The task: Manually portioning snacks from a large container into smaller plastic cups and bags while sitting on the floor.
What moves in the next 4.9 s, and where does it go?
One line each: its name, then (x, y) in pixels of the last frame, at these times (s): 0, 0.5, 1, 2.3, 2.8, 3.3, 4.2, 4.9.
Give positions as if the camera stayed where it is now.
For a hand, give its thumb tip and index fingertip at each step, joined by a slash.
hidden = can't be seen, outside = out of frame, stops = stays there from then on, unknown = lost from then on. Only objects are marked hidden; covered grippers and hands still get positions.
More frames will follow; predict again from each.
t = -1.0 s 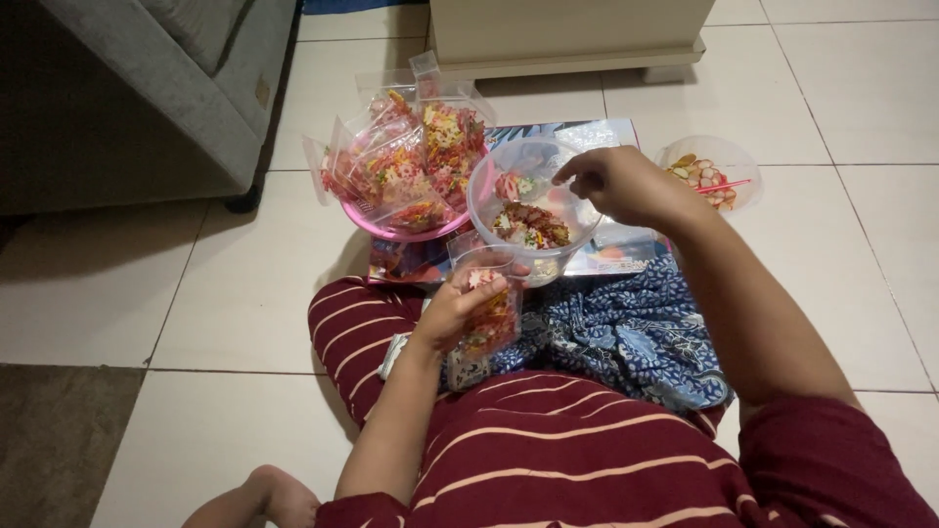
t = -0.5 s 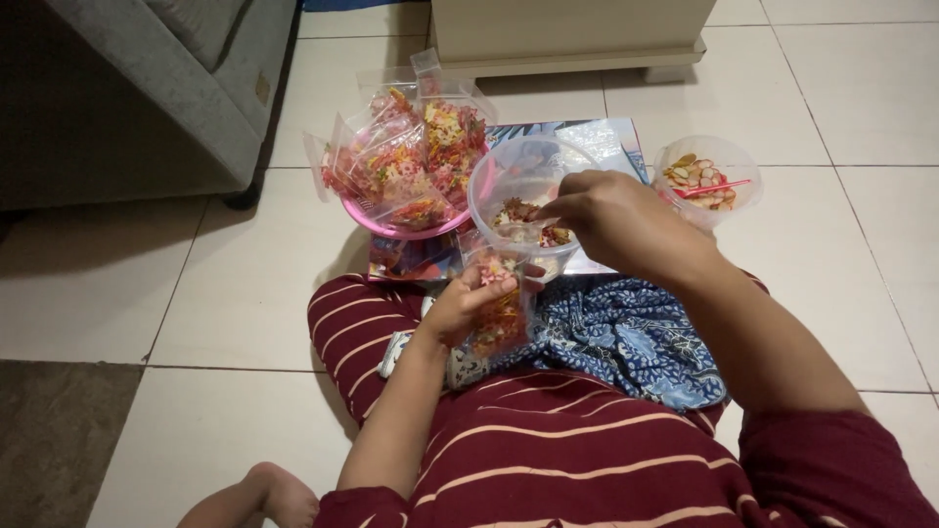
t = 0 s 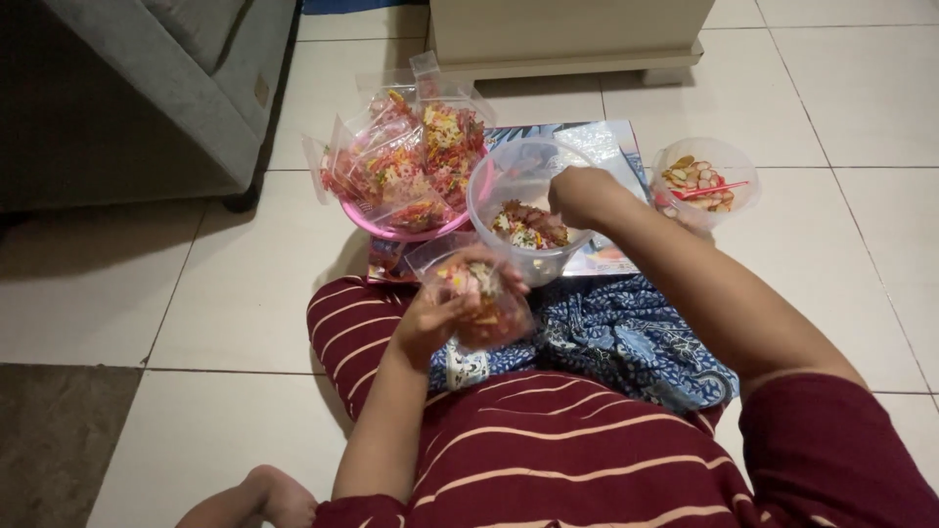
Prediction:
clear plastic pouch of colorful snacks: (478, 296) (464, 296) (465, 295) (500, 299) (516, 279) (542, 252) (557, 264) (544, 265)
left hand: (482, 303)/(503, 260) (466, 299)/(480, 257) (468, 291)/(480, 251) (523, 292)/(523, 254) (528, 272)/(552, 221) (511, 242)/(480, 191) (518, 281)/(494, 221) (559, 271)/(550, 236)
right hand: (565, 216)/(553, 214) (541, 221)/(533, 213) (539, 209)/(533, 199) (574, 217)/(563, 209) (550, 258)/(543, 232) (569, 213)/(568, 209) (581, 227)/(578, 223) (577, 255)/(573, 223)

